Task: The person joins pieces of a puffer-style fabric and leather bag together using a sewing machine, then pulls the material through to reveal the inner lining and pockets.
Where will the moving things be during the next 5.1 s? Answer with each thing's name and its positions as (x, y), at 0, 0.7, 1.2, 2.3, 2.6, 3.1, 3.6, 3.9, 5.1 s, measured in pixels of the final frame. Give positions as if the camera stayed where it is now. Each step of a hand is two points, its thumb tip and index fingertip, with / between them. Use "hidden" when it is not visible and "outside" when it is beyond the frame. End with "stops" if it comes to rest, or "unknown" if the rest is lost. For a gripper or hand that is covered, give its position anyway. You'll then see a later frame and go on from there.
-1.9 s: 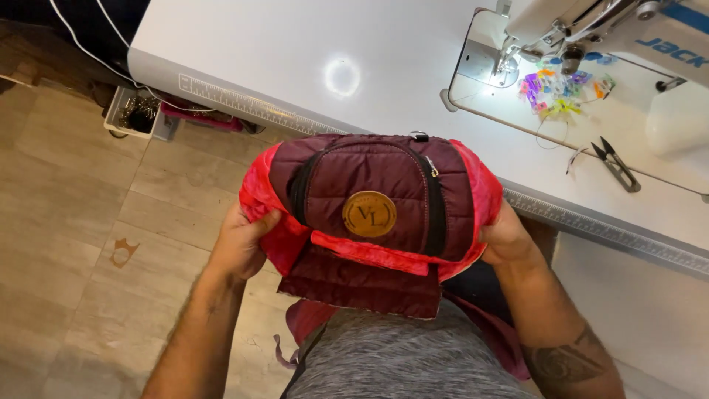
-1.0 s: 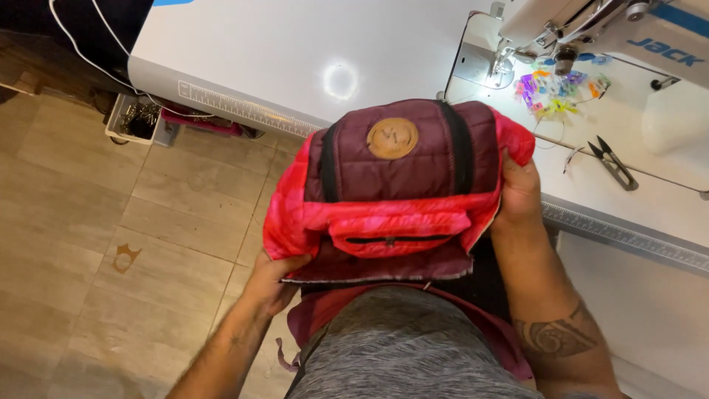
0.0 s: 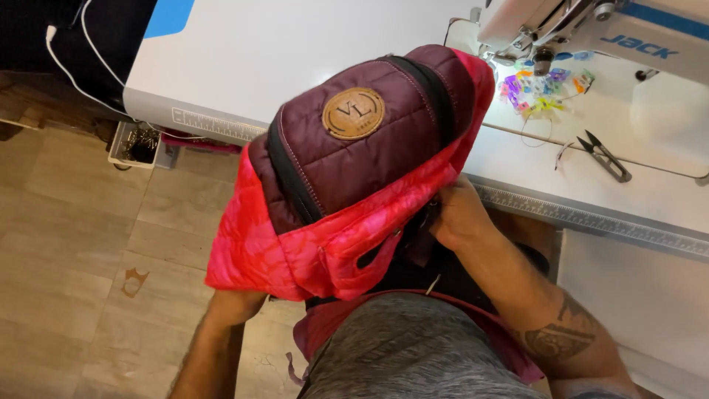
red and maroon quilted bag: (349, 177) (335, 172) (347, 179) (431, 258) (411, 259) (409, 267) (391, 244) (373, 242) (287, 110)
left hand: (236, 254)/(242, 241) (232, 226)/(250, 208) (190, 203)/(229, 184) (370, 180)/(355, 191) (353, 181)/(354, 182) (348, 259)/(372, 212) (329, 226)/(331, 186) (295, 225)/(291, 174) outside
right hand: (402, 186)/(400, 166) (436, 167)/(422, 152) (439, 212)/(422, 169) (380, 177)/(353, 173) (397, 195)/(365, 196) (447, 205)/(417, 224) (480, 209)/(479, 198) (528, 206)/(499, 175) outside

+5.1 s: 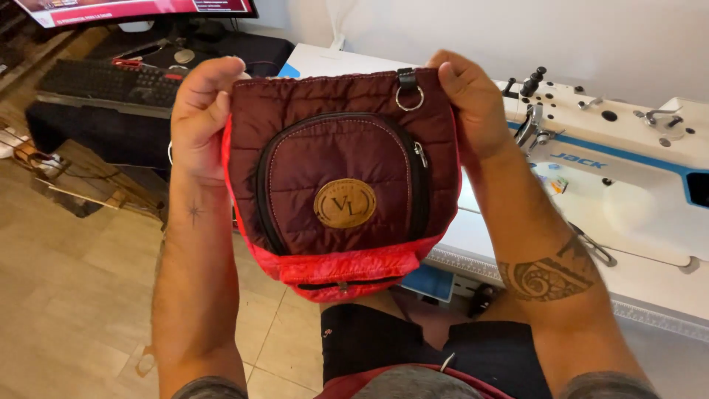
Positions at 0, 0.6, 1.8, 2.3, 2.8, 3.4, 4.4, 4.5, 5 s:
red and maroon quilted bag: (343, 183) (366, 159) (369, 164) (383, 148) (385, 154) (396, 165) (389, 162) (380, 166) (390, 175)
left hand: (229, 97)/(239, 65) (329, 115)/(348, 95) (386, 108)/(384, 117) (392, 79)/(395, 85) (404, 95)/(408, 94) (349, 78)/(362, 78) (308, 102)/(314, 87) (308, 92)/(313, 81) (325, 80)/(329, 76)
right hand: (438, 63)/(428, 82) (428, 69)/(423, 84) (440, 190)/(440, 179) (489, 200)/(467, 171) (470, 202)/(482, 163) (462, 115)/(461, 109) (497, 112)/(477, 103) (493, 131)/(466, 115) (517, 152)/(490, 136)

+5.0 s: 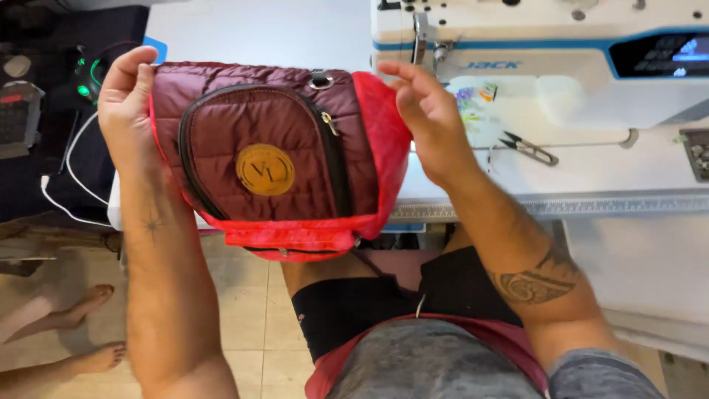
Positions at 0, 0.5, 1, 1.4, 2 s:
red and maroon quilted bag: (277, 161) (277, 158) (243, 152) (276, 175) (349, 245)
left hand: (151, 62)/(154, 54) (151, 70)/(156, 60) (55, 48)/(55, 32) (153, 74)/(155, 65) (242, 244)/(238, 204)
right hand: (399, 95)/(376, 74) (392, 181)/(395, 146) (386, 156)/(356, 134) (401, 226)/(340, 191) (429, 239)/(409, 211)

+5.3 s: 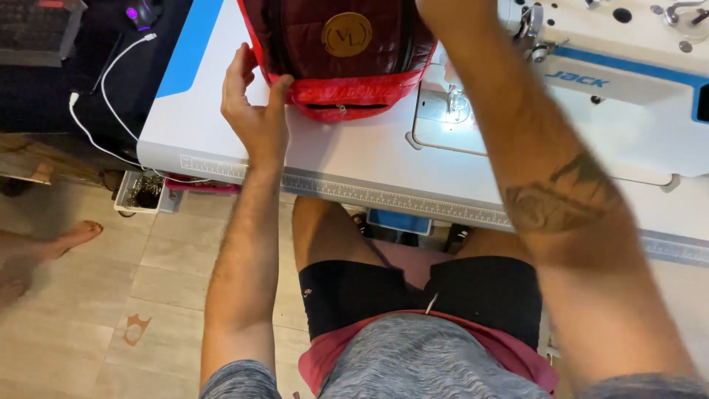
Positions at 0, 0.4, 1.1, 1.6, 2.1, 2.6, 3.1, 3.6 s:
red and maroon quilted bag: (338, 50) (339, 57) (326, 61) (333, 64) (332, 68) (325, 69) (321, 68) (327, 73)
left hand: (288, 71)/(245, 45) (271, 65)/(240, 34) (248, 54)/(237, 38) (246, 38)/(250, 42) (232, 39)/(244, 56) (235, 55)/(223, 27) (261, 103)/(232, 77) (253, 107)/(235, 84)
right hand: outside/(433, 1) (405, 101)/(437, 68) (414, 74)/(414, 87) (423, 33)/(420, 47) (425, 36)/(434, 46) (412, 109)/(421, 64) (406, 108)/(424, 60) outside

